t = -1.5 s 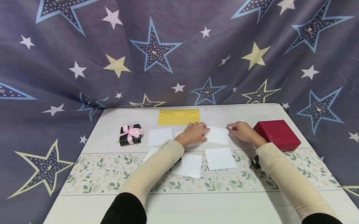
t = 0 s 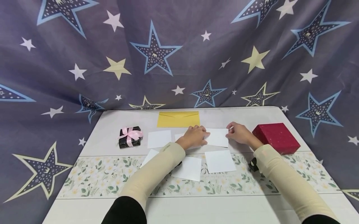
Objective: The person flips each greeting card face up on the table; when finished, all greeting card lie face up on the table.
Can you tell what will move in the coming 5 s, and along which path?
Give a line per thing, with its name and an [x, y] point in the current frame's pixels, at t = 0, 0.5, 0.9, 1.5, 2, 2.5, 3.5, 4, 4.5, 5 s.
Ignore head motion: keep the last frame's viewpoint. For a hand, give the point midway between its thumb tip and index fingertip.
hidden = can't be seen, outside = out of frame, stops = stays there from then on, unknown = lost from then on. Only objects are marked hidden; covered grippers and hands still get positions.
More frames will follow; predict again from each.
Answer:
white card with red calligraphy: [217, 138] [216, 136] [216, 134] [217, 130] [217, 129] [217, 128] [219, 136] stops
left hand: [205, 138] [201, 133] [200, 134] [201, 130] [200, 127] [203, 129] [207, 137] [206, 139] [205, 139] [202, 143]

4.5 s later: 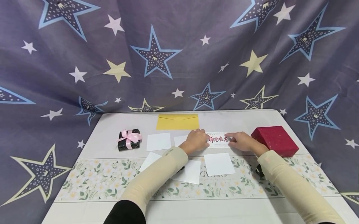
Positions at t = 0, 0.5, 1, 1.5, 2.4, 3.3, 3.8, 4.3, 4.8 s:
white card with longer red inscription: [219, 164] [219, 164] [219, 164] [219, 164] [220, 164] [220, 164] [220, 163] [220, 161] [220, 153]
left hand: [205, 142] [201, 145] [204, 158] [206, 166] [206, 168] [206, 169] [205, 161] [205, 156] [206, 148]
right hand: [223, 139] [223, 139] [224, 147] [224, 153] [223, 155] [223, 155] [225, 155] [227, 154] [229, 149]

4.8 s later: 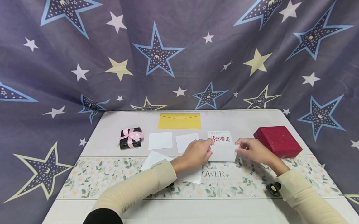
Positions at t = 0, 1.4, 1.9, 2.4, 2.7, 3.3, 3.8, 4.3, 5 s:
white card with longer red inscription: [222, 153] [227, 152] [226, 155] [226, 158] stops
left hand: [208, 147] [212, 152] [213, 158] [212, 160] stops

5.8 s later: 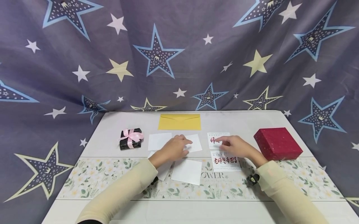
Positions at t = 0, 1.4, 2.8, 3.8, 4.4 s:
white card with pink blossoms: [191, 143] [188, 144] [188, 142] [191, 134] [192, 135]
left hand: [187, 146] [177, 148] [173, 147] [176, 136] [178, 135]
right hand: [214, 143] [194, 137] [194, 135] [200, 134] [199, 133]

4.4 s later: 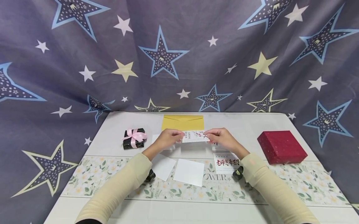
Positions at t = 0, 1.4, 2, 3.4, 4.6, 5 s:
left hand: [181, 135] [186, 143] [186, 143] [178, 152] [176, 168] [176, 168]
right hand: [202, 134] [201, 140] [201, 139] [205, 146] [199, 165] [198, 167]

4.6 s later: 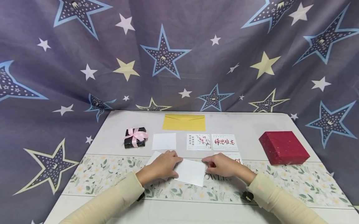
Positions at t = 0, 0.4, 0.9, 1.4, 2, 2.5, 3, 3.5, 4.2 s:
white card with sunflowers: [190, 172] [190, 172] [190, 172] [190, 172] [190, 173] [190, 173] [190, 172] [191, 171] [196, 160]
left hand: [177, 167] [177, 167] [177, 168] [177, 167] [179, 166] [179, 166] [179, 166] [179, 163] [178, 156]
right hand: [200, 165] [199, 167] [199, 166] [198, 168] [203, 169] [201, 167] [201, 166] [199, 163] [203, 153]

